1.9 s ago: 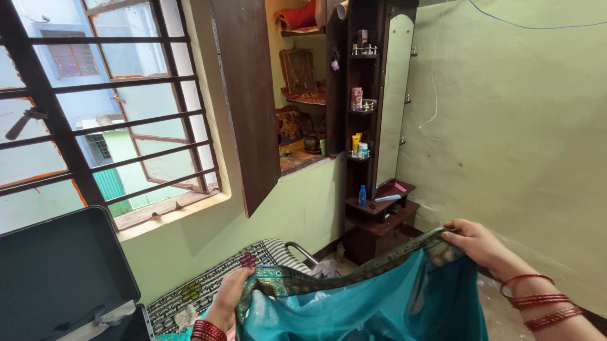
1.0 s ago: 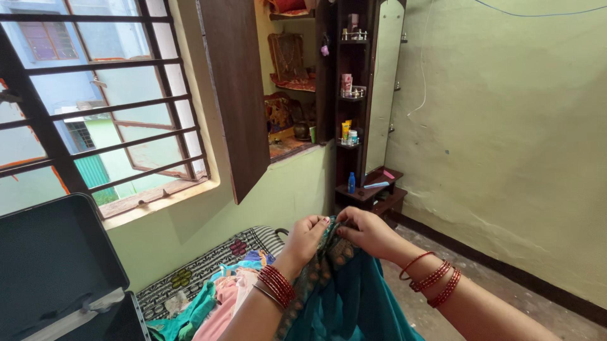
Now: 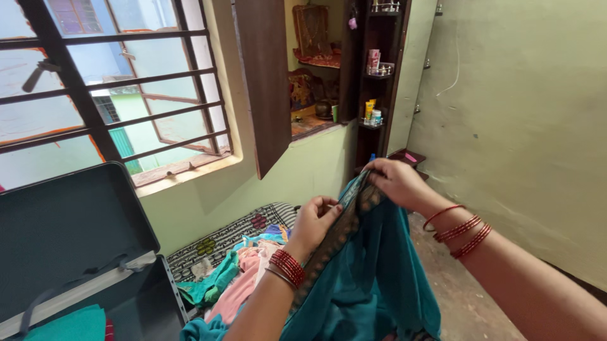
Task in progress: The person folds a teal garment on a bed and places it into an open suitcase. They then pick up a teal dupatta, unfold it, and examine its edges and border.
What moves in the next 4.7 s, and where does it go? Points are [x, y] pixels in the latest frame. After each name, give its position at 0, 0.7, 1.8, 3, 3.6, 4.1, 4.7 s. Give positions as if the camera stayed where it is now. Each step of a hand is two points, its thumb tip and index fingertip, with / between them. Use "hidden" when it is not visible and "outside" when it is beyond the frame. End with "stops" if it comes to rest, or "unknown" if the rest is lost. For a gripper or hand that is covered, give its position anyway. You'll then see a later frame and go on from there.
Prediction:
teal dupatta with gold border: [365, 270] [375, 249] [381, 246] [406, 218] [392, 241] [386, 266] [391, 273]
left hand: [339, 207]/[338, 206] [302, 255]/[304, 250] [293, 221]/[297, 220] [321, 104]/[336, 106] [267, 205]/[256, 210] [267, 254]/[264, 254] [344, 270]/[347, 266]
right hand: [370, 178]/[366, 171] [410, 134]/[403, 133] [478, 159]/[470, 157] [519, 159]/[510, 155] [504, 197]/[492, 197] [409, 209]/[402, 208] [404, 212]/[397, 212]

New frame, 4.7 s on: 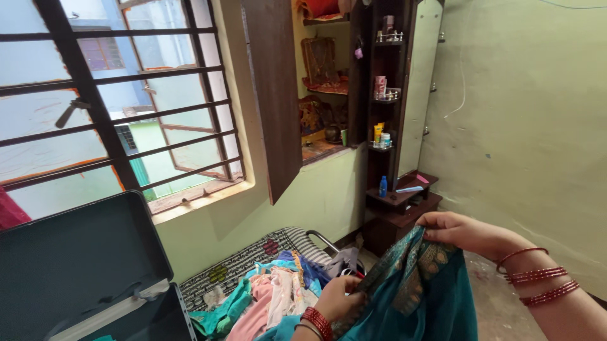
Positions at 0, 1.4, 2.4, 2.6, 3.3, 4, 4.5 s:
teal dupatta with gold border: [413, 298] [404, 291] [402, 310] [403, 307] [404, 315] [421, 281] [435, 271]
left hand: [363, 296]/[366, 292] [305, 266]/[301, 266] [391, 257]/[388, 256] [398, 256]/[398, 256] [400, 259]/[393, 255] [345, 295]/[342, 297] [345, 317]/[341, 314]
right hand: [423, 235]/[415, 235] [481, 220]/[473, 220] [404, 269]/[399, 261] [407, 268]/[403, 258] [410, 261]/[406, 253] [453, 203]/[447, 196] [486, 171]/[480, 166]

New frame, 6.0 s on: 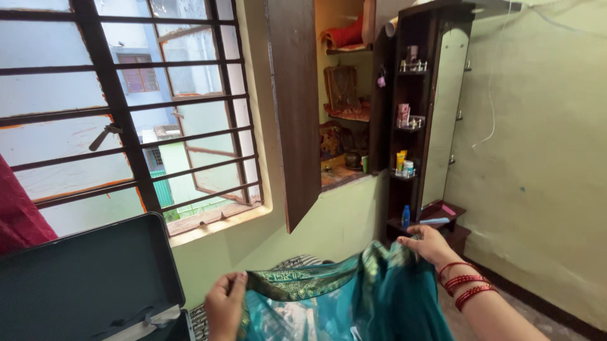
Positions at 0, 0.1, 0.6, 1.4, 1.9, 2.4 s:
teal dupatta with gold border: [351, 303] [346, 309] outside outside outside outside
left hand: [243, 274]/[243, 277] [251, 289]/[250, 291] outside outside outside outside
right hand: [400, 238]/[410, 229] [400, 249]/[405, 245] [422, 324]/[427, 315] outside outside [440, 325]/[433, 316]

